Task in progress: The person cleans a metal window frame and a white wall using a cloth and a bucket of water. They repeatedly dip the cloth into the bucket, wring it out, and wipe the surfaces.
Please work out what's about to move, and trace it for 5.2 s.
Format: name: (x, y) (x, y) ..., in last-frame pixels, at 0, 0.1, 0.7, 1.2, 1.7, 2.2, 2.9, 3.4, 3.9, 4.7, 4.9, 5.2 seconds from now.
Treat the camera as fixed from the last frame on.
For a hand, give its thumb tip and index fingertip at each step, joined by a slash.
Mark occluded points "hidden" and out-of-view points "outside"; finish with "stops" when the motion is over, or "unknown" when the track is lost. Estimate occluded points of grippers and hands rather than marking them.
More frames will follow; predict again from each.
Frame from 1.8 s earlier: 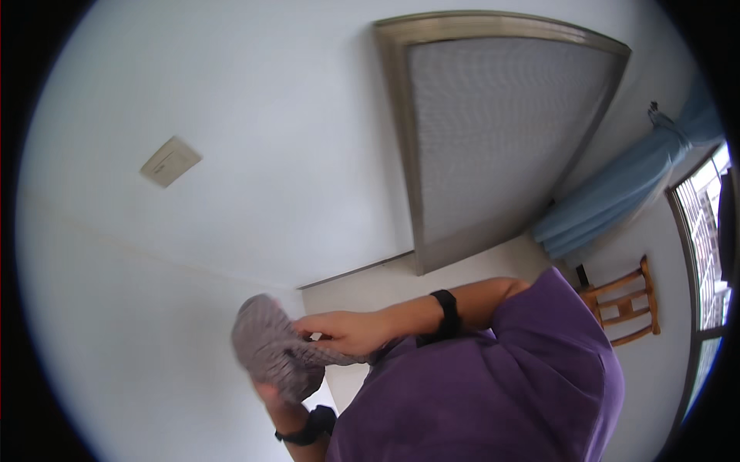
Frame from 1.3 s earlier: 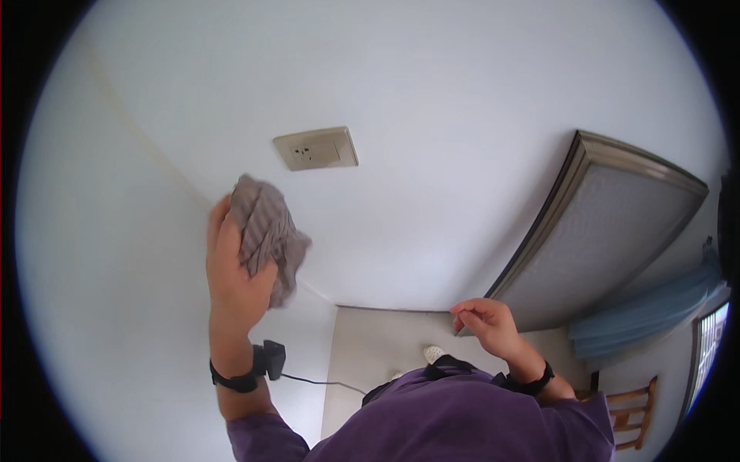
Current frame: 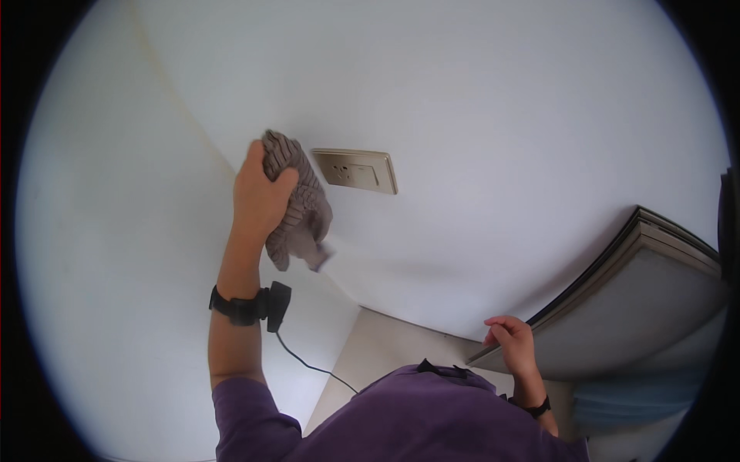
gray-brown cloth with purple trim: (299, 201) (316, 189) (388, 249) (295, 198) (346, 327) (329, 364) (200, 421) hidden (87, 136) hidden hidden (159, 108)
left hand: (292, 167)/(277, 151) (309, 169)/(292, 154) (370, 224)/(367, 205) (281, 180)/(268, 166) (339, 311)/(332, 301) (305, 370)/(305, 366) (188, 416)/(167, 405) unknown
right hand: (495, 327)/(486, 325) (493, 328)/(484, 325) (478, 328)/(469, 326) (489, 324)/(480, 322) (449, 314)/(441, 313) (364, 352)/(358, 345) (228, 409)/(208, 398) (312, 319)/(310, 319) (287, 283)/(285, 282) (355, 286)/(352, 285) (353, 297)/(351, 295) (367, 304)/(366, 304)

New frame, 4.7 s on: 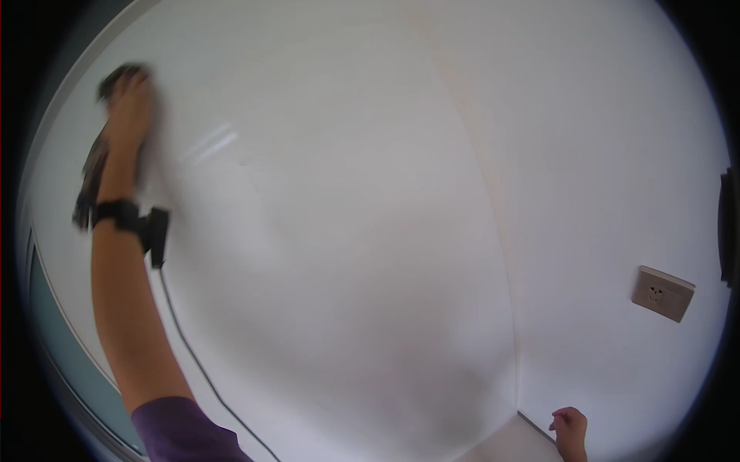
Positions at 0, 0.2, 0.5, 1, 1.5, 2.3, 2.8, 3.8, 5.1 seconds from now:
gray-brown cloth with purple trim: (105, 136) (243, 59) (403, 143) (150, 269) (220, 298) (116, 405) (64, 309) (437, 392) hidden
left hand: (144, 89)/(140, 78) (318, 39)/(318, 24) (460, 144)/(457, 124) (175, 235)/(160, 205) (268, 292)/(259, 267) (100, 377)/(87, 370) (55, 273)/(49, 260) (458, 380)/(464, 361) unknown
right hand: (557, 420)/(553, 418) (549, 431)/(546, 428) (556, 439)/(552, 438) (541, 435)/(536, 433) (526, 417)/(521, 415) outside outside (523, 446)/(519, 447) (529, 454)/(525, 455)

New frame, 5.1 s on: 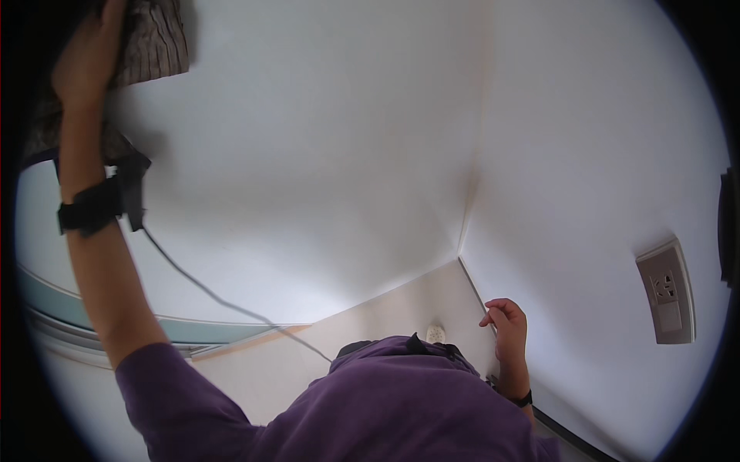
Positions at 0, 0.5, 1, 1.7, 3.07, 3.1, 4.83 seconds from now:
gray-brown cloth with purple trim: hidden (326, 221) (291, 199) (404, 215) (477, 213) (474, 204) (226, 69)
right hand: (493, 309)/(487, 306) (501, 313)/(495, 310) (488, 315)/(483, 312) (396, 239)/(415, 203) (481, 201)/(475, 201) (480, 193)/(475, 193) (385, 52)/(397, 26)

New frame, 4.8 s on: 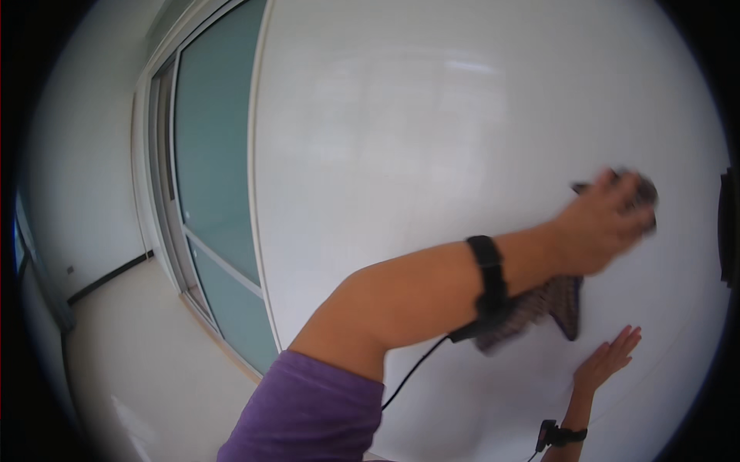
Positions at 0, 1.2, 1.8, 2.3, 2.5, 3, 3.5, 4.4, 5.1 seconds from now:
gray-brown cloth with purple trim: (567, 271) (504, 259) (301, 265) (346, 324) (287, 306) (416, 226) (478, 364) (258, 350) (261, 379)
left hand: (598, 215)/(621, 198) (543, 254)/(551, 240) (302, 242)/(294, 224) (347, 327)/(352, 325) (291, 303)/(285, 292) (426, 246)/(444, 222) (476, 378)/(491, 375) (242, 342)/(254, 335) (258, 399)/(252, 373)
right hand: (607, 342)/(630, 327) (615, 341)/(637, 324) (616, 342)/(641, 324) (623, 339)/(647, 321) (628, 342)/(651, 327) (608, 344)/(631, 325) (595, 391)/(592, 387) (413, 360)/(405, 362) (273, 401)/(264, 394)

